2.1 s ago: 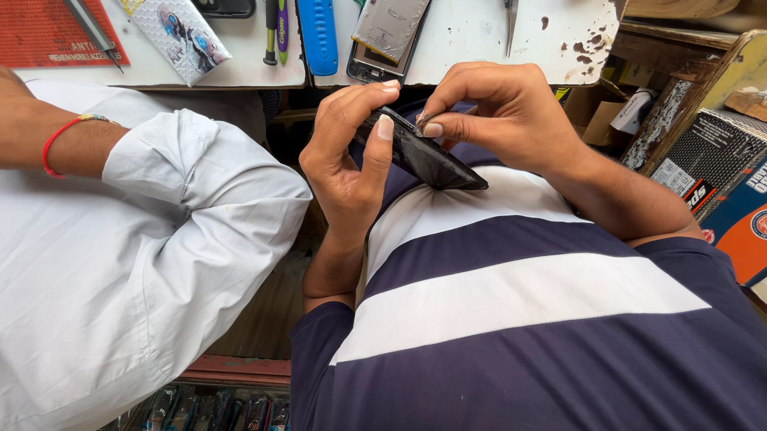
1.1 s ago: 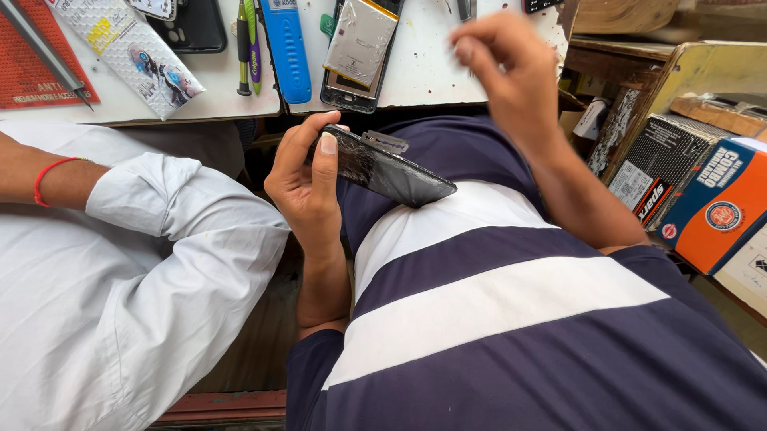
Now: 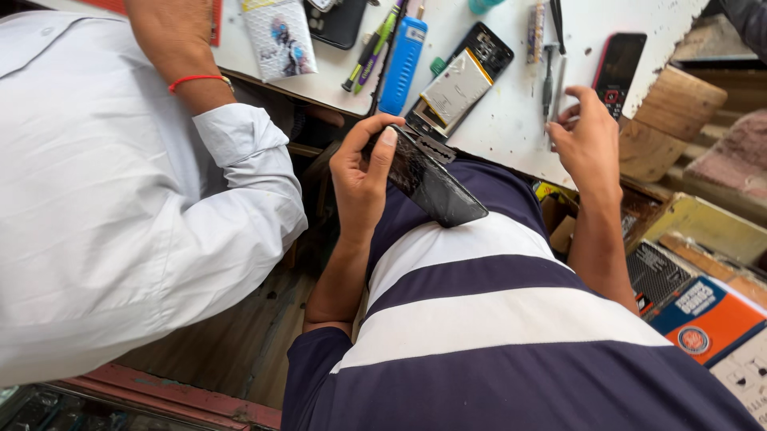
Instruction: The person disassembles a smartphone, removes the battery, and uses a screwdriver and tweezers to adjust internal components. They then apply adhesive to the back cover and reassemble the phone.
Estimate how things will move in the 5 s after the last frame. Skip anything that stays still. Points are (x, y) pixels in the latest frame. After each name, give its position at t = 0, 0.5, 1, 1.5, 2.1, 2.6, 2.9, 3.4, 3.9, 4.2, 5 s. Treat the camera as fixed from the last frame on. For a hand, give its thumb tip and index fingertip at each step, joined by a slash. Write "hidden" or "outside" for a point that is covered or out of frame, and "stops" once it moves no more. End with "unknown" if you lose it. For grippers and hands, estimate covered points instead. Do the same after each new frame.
cracked black smartphone screen: (434, 180) (440, 180) (461, 179) (469, 189) (467, 191) (464, 189) (465, 186) (457, 183) (455, 184) (460, 189) (470, 188)
razor blade: (436, 148) (445, 142) (473, 143) (471, 140) hidden hidden hidden hidden hidden hidden hidden
silver tweezers: (558, 98) (606, 100) (562, 166) (528, 147) (529, 143) (529, 151) (521, 153) (514, 153) (512, 154) (517, 156) (530, 146)
left hand: (391, 133)/(400, 122) (404, 121)/(413, 116) (439, 111)/(438, 110) (454, 119)/(446, 111) (457, 121)/(448, 112) (459, 121)/(447, 113) (445, 116)/(439, 107) (434, 130)/(434, 122) (431, 131)/(431, 126) (438, 131)/(435, 124) (452, 120)/(448, 115)
right hand: (551, 127)/(569, 91) (561, 107)/(585, 92) (510, 147)/(509, 120) (472, 154)/(473, 133) (473, 150)/(472, 139) (480, 155)/(477, 146) (476, 156)/(476, 144) (466, 167)/(469, 155) (465, 168)/(468, 154) (471, 172)/(473, 157) (480, 157)/(473, 144)

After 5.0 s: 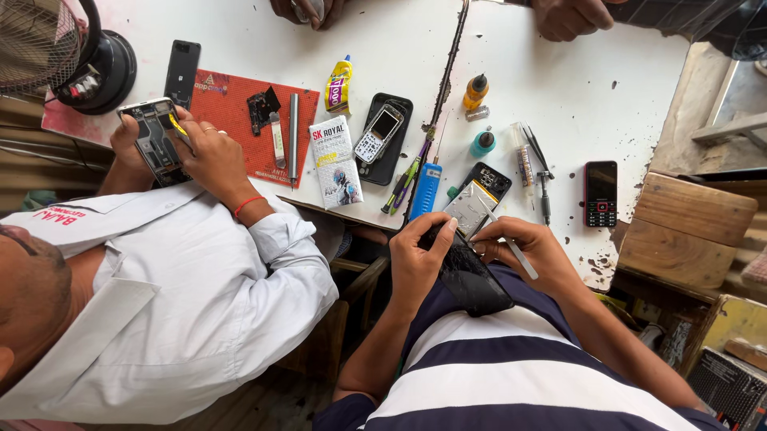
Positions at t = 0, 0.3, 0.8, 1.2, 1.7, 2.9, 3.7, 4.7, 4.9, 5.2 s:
silver tweezers: (508, 239) (501, 251) (511, 248) (512, 242) (510, 250) (505, 255) (501, 248) (513, 243) (514, 238) (506, 242)
left hand: (451, 223)/(450, 220) (453, 222)/(449, 215) (453, 224)/(456, 215) (451, 226)/(459, 220) (447, 226)/(454, 221) (443, 235)/(453, 226) (443, 236)/(453, 227) (455, 226)/(466, 219) (456, 228)/(467, 223) (450, 234)/(462, 237)

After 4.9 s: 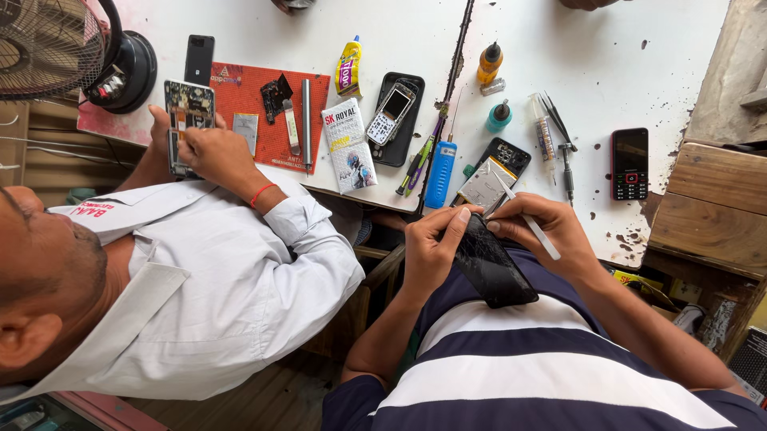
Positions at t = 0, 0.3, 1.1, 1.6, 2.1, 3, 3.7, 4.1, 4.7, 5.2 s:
silver tweezers: (527, 218) (519, 223) (523, 235) (524, 230) (526, 232) (526, 231) (541, 245) (537, 241) (535, 241) (526, 247)
left hand: (464, 211)/(476, 206) (459, 218)/(472, 220) (464, 224)/(475, 213) (466, 226)/(478, 217) (463, 228)/(477, 219) (470, 231)/(484, 224) (469, 232)/(482, 221) stops
right hand: (494, 229)/(492, 221) (491, 240)/(491, 232) (489, 239)/(495, 230) (492, 241)/(494, 233) (493, 244)/(496, 233) (495, 247)/(497, 239) (501, 247)/(508, 236) (497, 246)/(506, 235) (497, 243)/(503, 234) (493, 243)/(498, 235)

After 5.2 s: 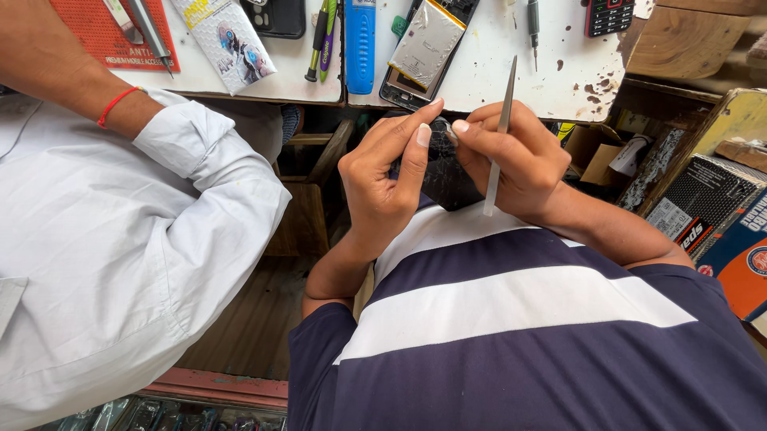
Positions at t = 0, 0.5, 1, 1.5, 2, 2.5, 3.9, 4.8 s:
cracked black smartphone screen: (445, 168) (449, 167) (452, 164) (459, 158) (458, 159) (456, 161) (423, 153) (402, 136)
razor blade: hidden hidden hidden hidden hidden hidden (404, 83) (368, 60)
silver tweezers: (501, 135) (504, 118) (508, 94) (528, 105) (527, 103) (521, 77) (619, 15) (523, 21)
left hand: (424, 130)/(435, 101) (421, 125)/(433, 98) (421, 119)/(436, 95) (415, 121)/(411, 86) (420, 118)/(422, 104) (418, 111)/(429, 107) (369, 96)/(370, 92) (342, 75)/(339, 81)
right hand: (454, 133)/(462, 125) (451, 127)/(463, 114) (461, 116)/(464, 108) (468, 128)/(477, 106) (465, 121)/(480, 107) (471, 110)/(471, 86) (566, 31)/(533, 21) (518, 38)/(535, 53)

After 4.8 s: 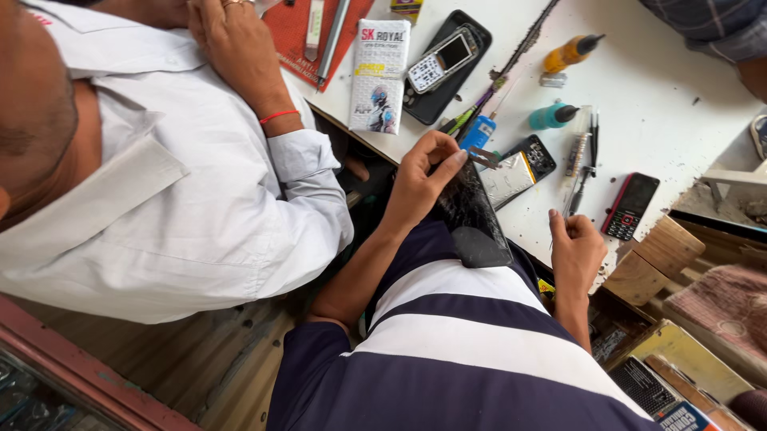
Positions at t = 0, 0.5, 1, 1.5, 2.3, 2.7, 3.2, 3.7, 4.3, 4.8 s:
cracked black smartphone screen: (472, 213) (456, 217) (410, 209) (421, 202) (482, 238) (502, 246) (495, 263) (507, 268) (516, 264) (520, 265)
razor blade: (483, 157) hidden hidden hidden (494, 186) (511, 192) (519, 222) (532, 226) (534, 241) (535, 243)
flat metal pry tool with label: (314, 28) (314, 28) hidden hidden (636, 151) (591, 218) (591, 249) (564, 246) (567, 263) (567, 273)
left hand: (462, 155)/(456, 157) (439, 170)/(436, 166) (376, 163)/(380, 164) (385, 156)/(387, 157) (470, 179)/(469, 181) (495, 183)/(493, 186) (496, 203)/(493, 203) (512, 216)/(508, 216) (512, 227)/(512, 222) (514, 233)/(516, 230)
right hand: (554, 213)/(559, 229) (462, 153)/(465, 147) (295, 20)/(278, 17) outside (614, 154)/(613, 132) (581, 206)/(574, 186) (560, 247)/(574, 226) (529, 241)/(553, 219) (534, 254)/(549, 240) (533, 256)/(551, 243)

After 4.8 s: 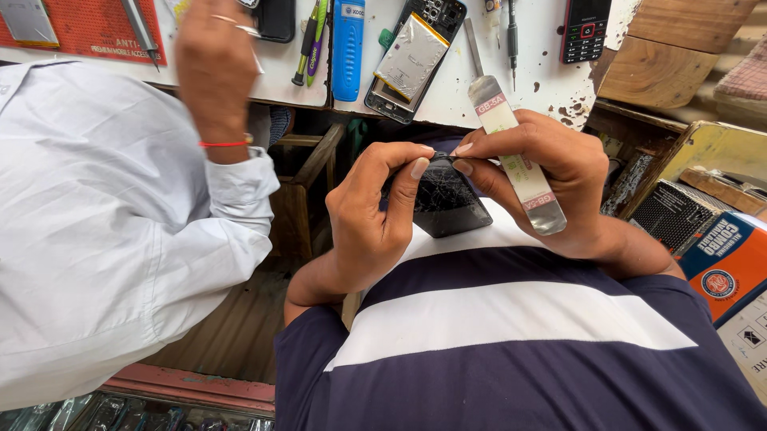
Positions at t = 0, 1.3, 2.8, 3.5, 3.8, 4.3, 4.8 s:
cracked black smartphone screen: (445, 195) (441, 202) (461, 206) (461, 211) (461, 213) (463, 217) (461, 220)
razor blade: (453, 156) (445, 156) (460, 161) (459, 173) (457, 174) (456, 177) (493, 94)
flat metal pry tool with label: (516, 156) (511, 133) (505, 143) (505, 154) (502, 160) (497, 162) (526, 104)
left hand: (420, 159)/(421, 153) (422, 154)/(429, 148) (419, 181)/(428, 163) (424, 192)/(432, 172) (423, 187)/(433, 177) (420, 182)/(432, 181) (423, 198)/(426, 186)
right hand: (460, 169)/(470, 148) (464, 170)/(458, 150) (471, 172)/(466, 154) (474, 195)/(465, 162) (471, 198)/(464, 166) (464, 197)/(457, 170) (496, 115)/(501, 102)

